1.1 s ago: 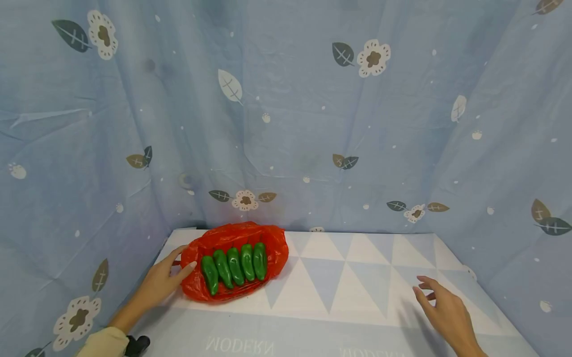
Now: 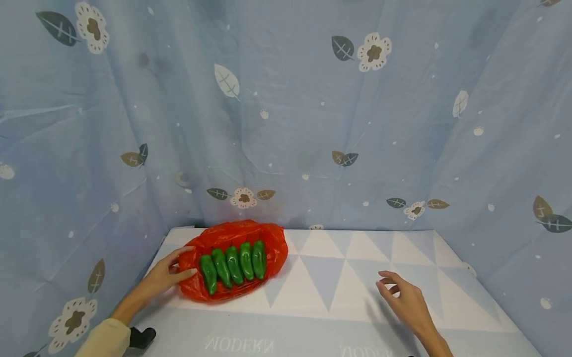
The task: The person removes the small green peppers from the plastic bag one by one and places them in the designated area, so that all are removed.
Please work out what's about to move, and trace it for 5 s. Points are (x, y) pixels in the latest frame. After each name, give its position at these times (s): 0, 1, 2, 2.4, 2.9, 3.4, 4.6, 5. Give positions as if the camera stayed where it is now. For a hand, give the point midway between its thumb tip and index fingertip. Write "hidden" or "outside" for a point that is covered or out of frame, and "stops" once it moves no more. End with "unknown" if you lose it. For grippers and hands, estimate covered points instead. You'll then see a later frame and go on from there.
right hand: (375, 279) (339, 267) (295, 257) (279, 256) (265, 257) (257, 255) (257, 246) (255, 247)

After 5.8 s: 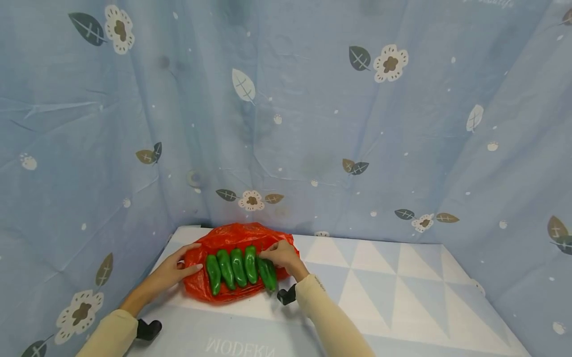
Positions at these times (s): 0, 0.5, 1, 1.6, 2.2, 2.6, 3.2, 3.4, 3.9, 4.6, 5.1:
small green pepper: (267, 274) (268, 274) (271, 273) (275, 271) (286, 270) (294, 272) (309, 275) (314, 276) (324, 278) (331, 277) (331, 274)
right hand: (259, 257) (258, 255) (262, 253) (267, 249) (278, 247) (286, 248) (301, 251) (306, 251) (316, 254) (325, 254) (327, 252)

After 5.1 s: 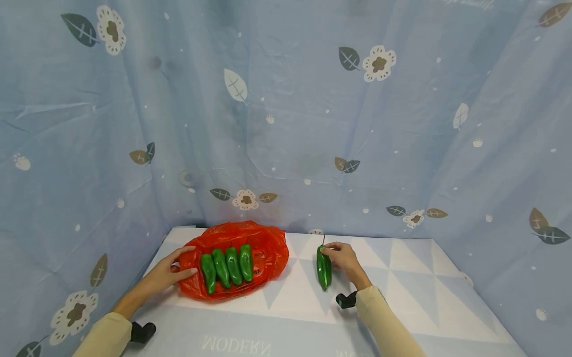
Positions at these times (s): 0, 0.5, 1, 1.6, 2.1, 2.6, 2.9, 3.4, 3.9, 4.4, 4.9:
right hand: (321, 249) (320, 251) (320, 251) (326, 246) (315, 243) (297, 242) (288, 242) (268, 249) (255, 252) stops

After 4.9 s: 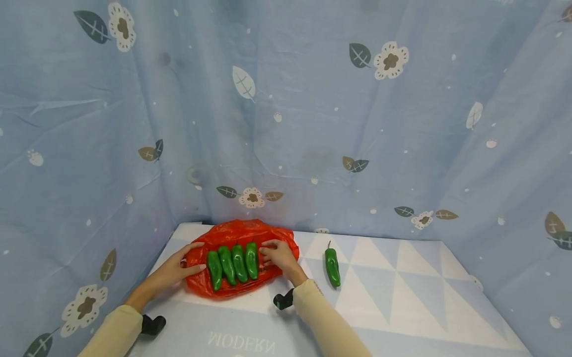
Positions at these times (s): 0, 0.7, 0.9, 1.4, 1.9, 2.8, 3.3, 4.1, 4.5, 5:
small green pepper: (251, 260) (252, 261) (253, 269) (253, 270) (254, 274) (255, 274) (261, 270) (271, 265) (279, 265) (289, 264)
right hand: (257, 248) (249, 247) (247, 252) (246, 255) (244, 259) (247, 254) (253, 248) (266, 243) (275, 243) (285, 241)

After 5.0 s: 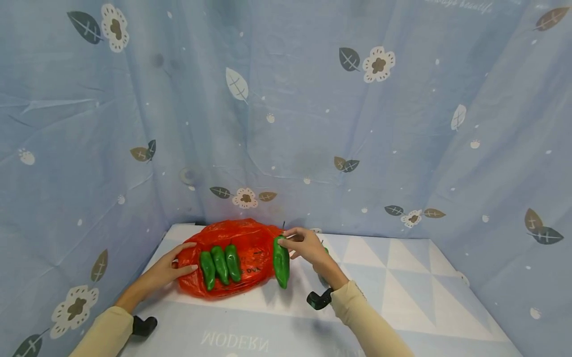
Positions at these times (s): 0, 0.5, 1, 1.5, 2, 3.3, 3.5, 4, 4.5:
small green pepper: (282, 262) (296, 263) (311, 264) (326, 266) (337, 269) (343, 270) (342, 269) stops
right hand: (278, 240) (292, 241) (308, 242) (324, 245) (333, 248) (341, 251) stops

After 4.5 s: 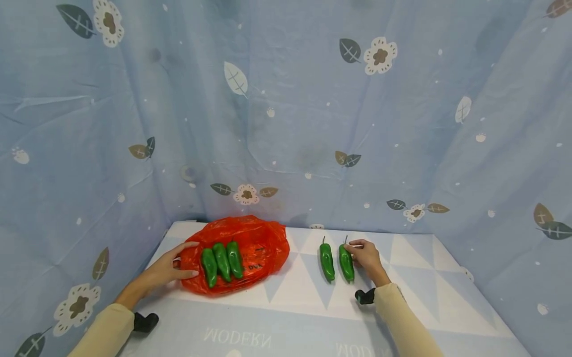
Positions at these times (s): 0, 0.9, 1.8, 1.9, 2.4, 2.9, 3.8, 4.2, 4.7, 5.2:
right hand: (345, 246) (335, 236) (295, 236) (291, 237) (271, 240) (250, 248) (239, 250) (234, 245) (233, 244) (228, 248)

